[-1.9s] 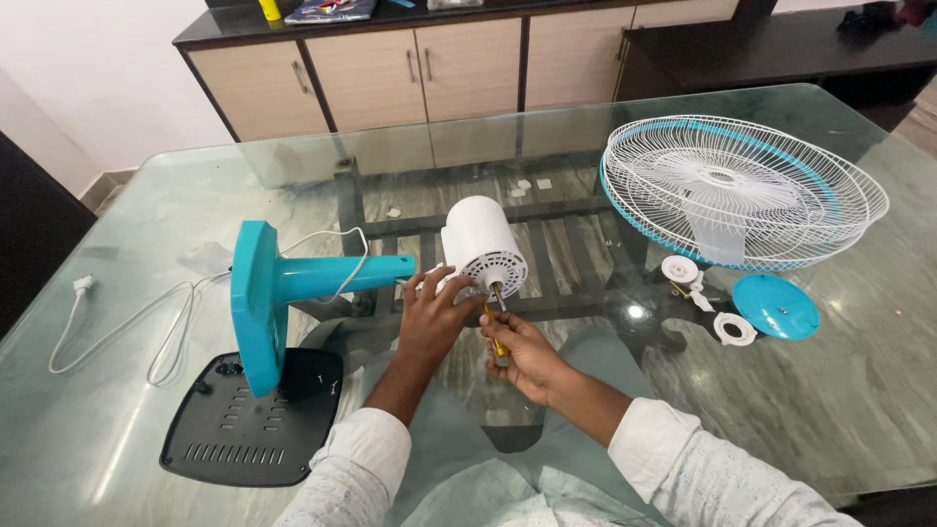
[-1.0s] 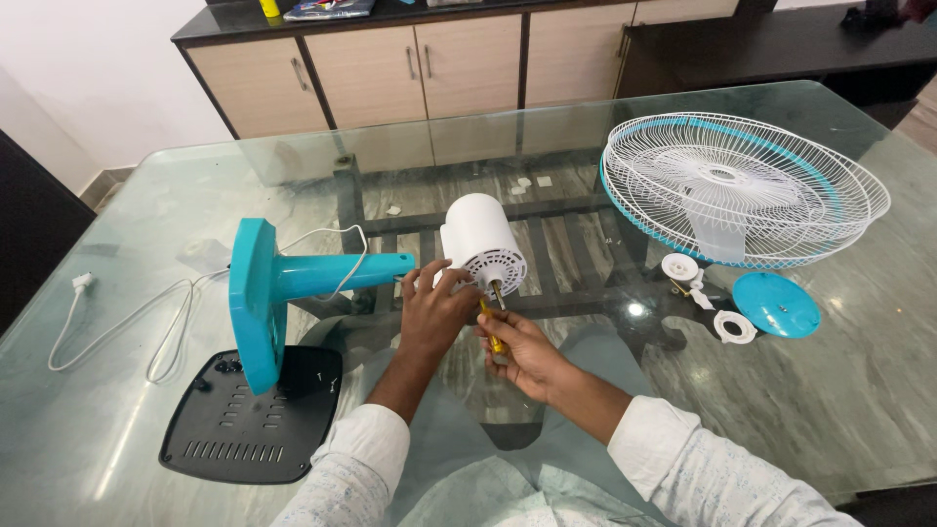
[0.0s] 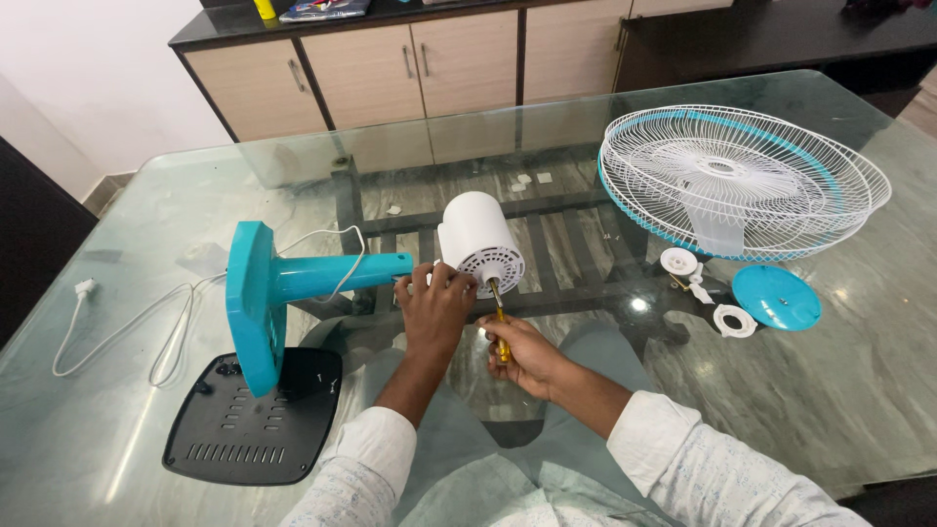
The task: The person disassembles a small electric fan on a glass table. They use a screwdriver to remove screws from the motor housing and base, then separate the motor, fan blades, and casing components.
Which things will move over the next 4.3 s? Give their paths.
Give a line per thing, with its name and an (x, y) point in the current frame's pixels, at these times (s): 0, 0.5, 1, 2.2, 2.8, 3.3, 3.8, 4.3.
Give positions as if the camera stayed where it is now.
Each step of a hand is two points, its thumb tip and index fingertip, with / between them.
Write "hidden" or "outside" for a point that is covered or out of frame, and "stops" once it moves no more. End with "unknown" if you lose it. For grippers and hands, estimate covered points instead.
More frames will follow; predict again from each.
yellow-handled screwdriver: (502, 335) (503, 338) (514, 321) (516, 319) (520, 317) (534, 295) stops
left hand: (472, 288)/(466, 284) (472, 288)/(463, 285) (476, 295)/(467, 288) (473, 289)/(462, 288) (476, 296)/(457, 275) (477, 302)/(445, 294) (477, 301)/(466, 296) (478, 301)/(472, 297)
right hand: (487, 322)/(484, 327) (491, 319)/(482, 324) (502, 313)/(497, 316) (510, 311)/(499, 309) (510, 310)/(501, 308) (527, 291)/(521, 272) stops

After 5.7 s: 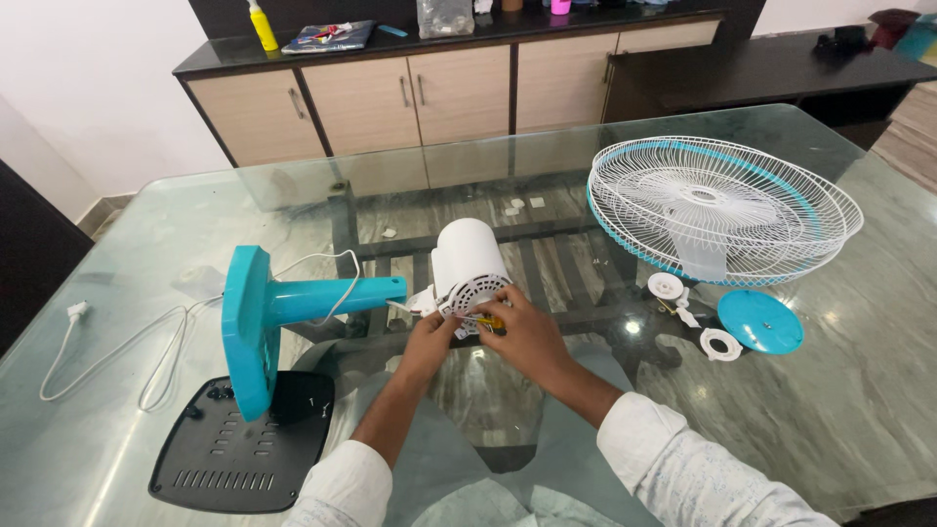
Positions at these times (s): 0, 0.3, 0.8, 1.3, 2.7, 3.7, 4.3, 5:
yellow-handled screwdriver: (489, 322) (487, 325) (478, 334) (576, 267) (528, 289) (525, 297) (524, 300) (515, 303)
round white perforated motor cover: (477, 297) (481, 297) (481, 297) (483, 302) (486, 301) (484, 309) (487, 322) (485, 336)
metal fan motor with shaft: hidden hidden hidden (489, 314) (490, 315) (480, 324) (481, 332) (484, 313)
left hand: (457, 316)/(466, 318) (463, 314)/(472, 315) (462, 310)/(471, 315) (459, 315)/(454, 325) (456, 301)/(460, 279) (483, 299)/(463, 279) (489, 300)/(458, 291) (486, 309)/(446, 301)
right hand: (480, 334)/(480, 310) (480, 333)/(480, 313) (477, 342)/(479, 318) (568, 273)/(575, 263) (517, 291)/(521, 287) (509, 298)/(510, 296) (508, 300)/(503, 281) (500, 305)/(505, 302)

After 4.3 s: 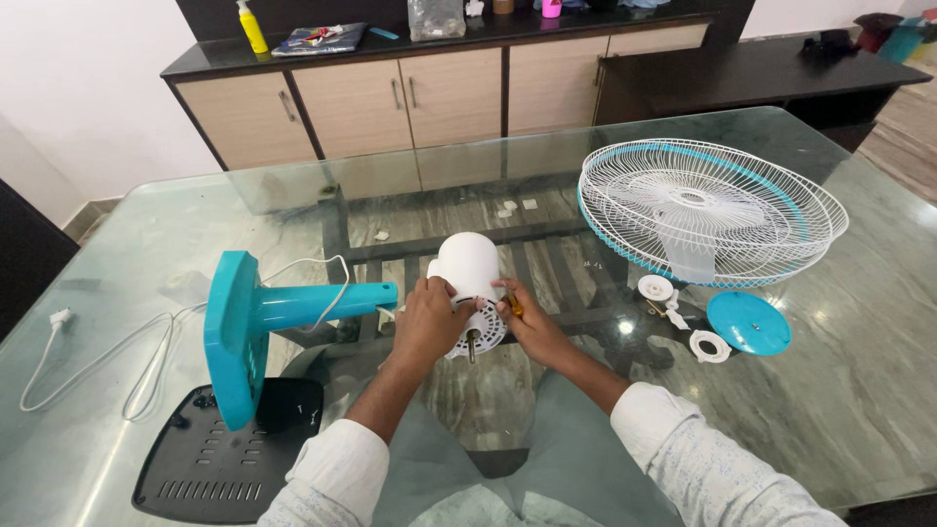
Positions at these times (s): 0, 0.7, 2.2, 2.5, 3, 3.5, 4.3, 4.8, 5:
yellow-handled screwdriver: (514, 305) (505, 307) (610, 279) (658, 266) (616, 321) (617, 319) (579, 281) (511, 256) (503, 250)
white cylindrical motor housing: (467, 265) (462, 272) (467, 276) (467, 275) (467, 277) (468, 277) (464, 285) stops
round white perforated motor cover: (477, 326) (475, 341) (560, 304) (593, 278) (599, 294) (600, 289) (609, 289) stops
metal fan motor with shaft: (471, 337) (474, 317) (482, 326) (481, 327) (482, 329) (481, 329) (469, 331) stops
left hand: (479, 305)/(447, 296) (476, 314)/(436, 306) (491, 341)/(491, 299) (496, 337)/(493, 300) (498, 331)/(491, 300) (494, 326)/(483, 298) (416, 320)/(400, 288) (390, 336)/(398, 346) (380, 324)/(387, 333)
right hand: (498, 304)/(493, 286) (490, 309)/(495, 307) (590, 282)/(574, 268) (626, 273)/(618, 261) (616, 326)/(601, 310) (606, 333)/(606, 316) (560, 281)/(580, 300) (476, 267)/(488, 275) (464, 266)/(477, 274)

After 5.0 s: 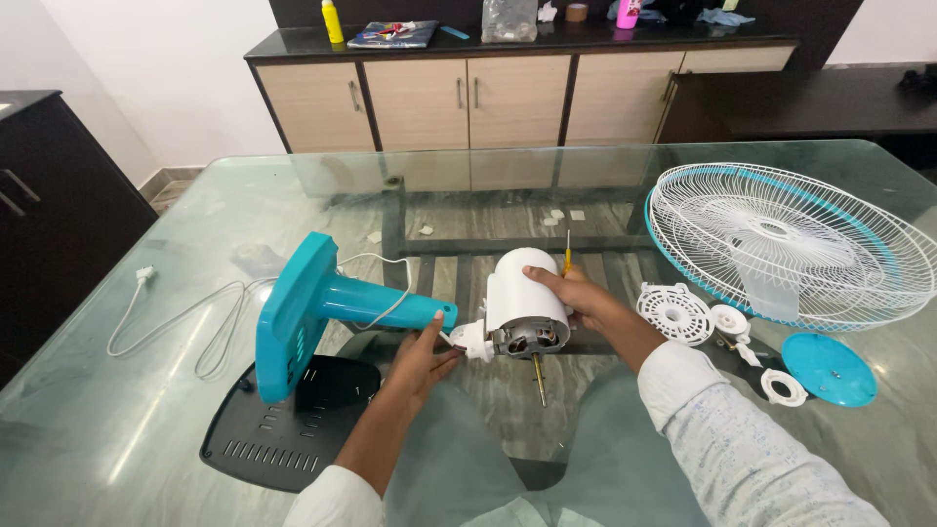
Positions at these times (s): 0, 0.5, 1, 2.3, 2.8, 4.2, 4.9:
yellow-handled screwdriver: (568, 259) (570, 259) (600, 229) (858, 268) (714, 234) (682, 213) (683, 216)
white cylindrical motor housing: (524, 290) (524, 290) (540, 254) (770, 246) (659, 228) (652, 212) (655, 215)
metal fan motor with shaft: (529, 337) (531, 340) (529, 341) (499, 311) (503, 316) (504, 297) (504, 297)
white wire fan grille: (788, 240) (788, 240) (788, 240) (788, 240) (788, 240) (804, 225) (810, 234)
left hand: (437, 315)/(440, 325) (482, 312)/(445, 300) (476, 316)/(451, 302) (441, 284)/(439, 290) (441, 290)/(440, 301) (525, 227)/(507, 220) (519, 231)/(501, 225)
right hand: (528, 270)/(536, 279) (531, 272)/(539, 274) (560, 229)/(559, 237) (787, 261)/(843, 246) (650, 245)/(714, 201) (632, 230)/(690, 197) (634, 231)/(688, 210)

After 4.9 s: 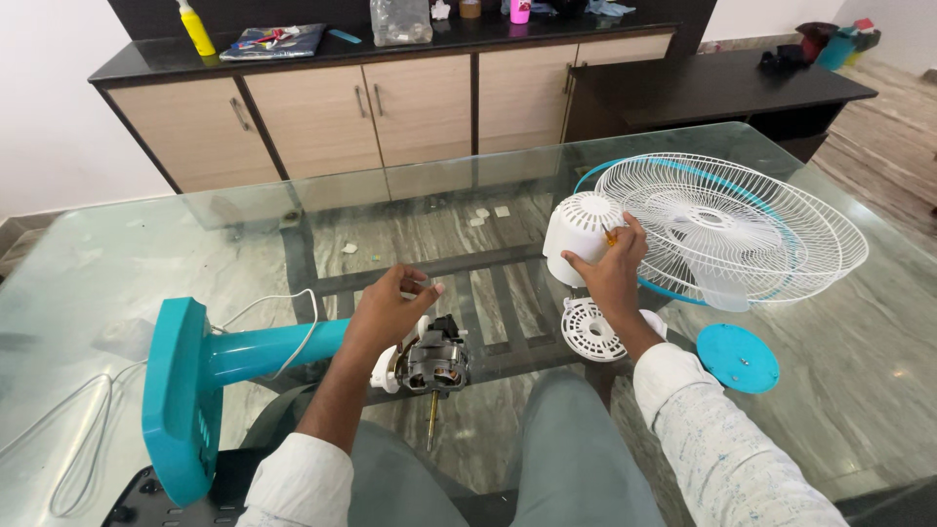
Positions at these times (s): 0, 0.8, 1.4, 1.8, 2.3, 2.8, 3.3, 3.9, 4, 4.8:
yellow-handled screwdriver: (611, 236) (525, 303) (466, 354) (455, 365) (485, 352) (511, 346) (514, 348) (491, 279) (487, 269) (493, 267)
metal fan motor with shaft: (433, 357) (433, 357) (435, 369) (433, 365) (464, 350) (488, 337) (490, 336) (484, 277) (480, 267) (465, 223)
teal fan base with neck: (202, 379) (202, 379) (202, 379) (190, 388) (237, 363) (267, 345) (261, 352) (304, 350) (313, 349) (349, 339)
left hand: (438, 288)/(418, 280) (319, 346)/(296, 339) (188, 395)/(149, 376) (181, 442)/(113, 394) (211, 416)/(182, 373) (255, 391)/(209, 353) (262, 422)/(182, 365) (326, 428)/(305, 411) (344, 425)/(333, 403) (262, 334)/(235, 298)
right hand: (563, 257)/(614, 229) (510, 300)/(519, 308) (435, 406)/(456, 340) (429, 424)/(442, 347) (462, 400)/(476, 337) (491, 384)/(510, 326) (490, 388)/(516, 330) (490, 308)/(493, 273) (489, 293)/(492, 258) (473, 295)/(502, 268)

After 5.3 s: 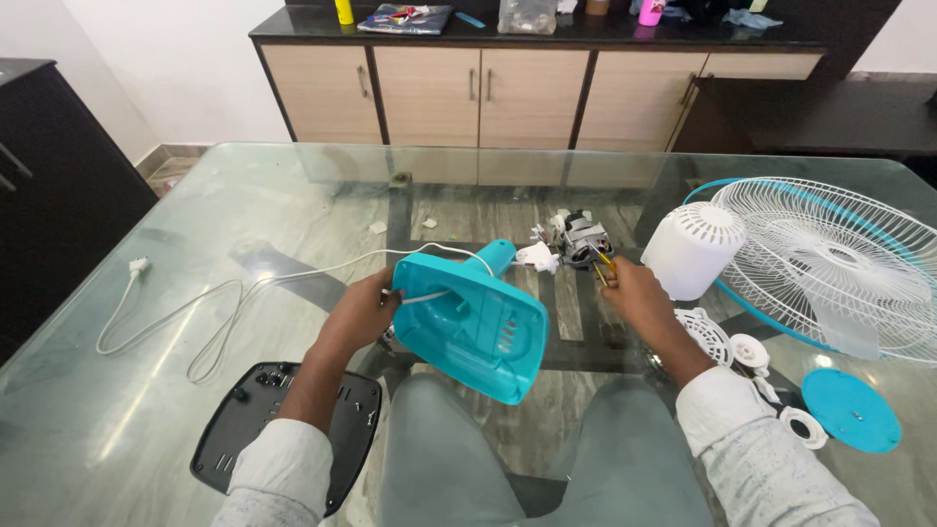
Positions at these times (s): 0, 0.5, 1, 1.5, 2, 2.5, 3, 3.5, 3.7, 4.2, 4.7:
yellow-handled screwdriver: (608, 265) (579, 223) (594, 220) (660, 282) (660, 355) (635, 398) (599, 423) (538, 440) (533, 446) (546, 440) (581, 429)
teal fan base with neck: (468, 319) (517, 313) (543, 316) (556, 344) stops
black switch assembly with wires: (389, 337) (389, 337) (389, 337) (389, 337) (472, 466) outside outside outside outside outside outside
left hand: (398, 294)/(405, 274) (441, 319)/(437, 295) (473, 335)/(459, 299) (412, 308)/(428, 302) (436, 415)/(426, 369) (445, 444)/(427, 419) (477, 425)/(456, 402) (499, 461)/(489, 423) (458, 408)/(443, 374) (469, 414)/(458, 377) (489, 418)/(474, 369)
right hand: (601, 288)/(615, 278) (592, 238)/(589, 229) (584, 233)/(596, 229) (648, 282)/(636, 295) (641, 357)/(642, 365) (614, 403)/(622, 409) (579, 428)/(565, 415) (504, 454)/(510, 409) (500, 460)/(501, 426) (515, 462)/(511, 432) (548, 454)/(542, 418)

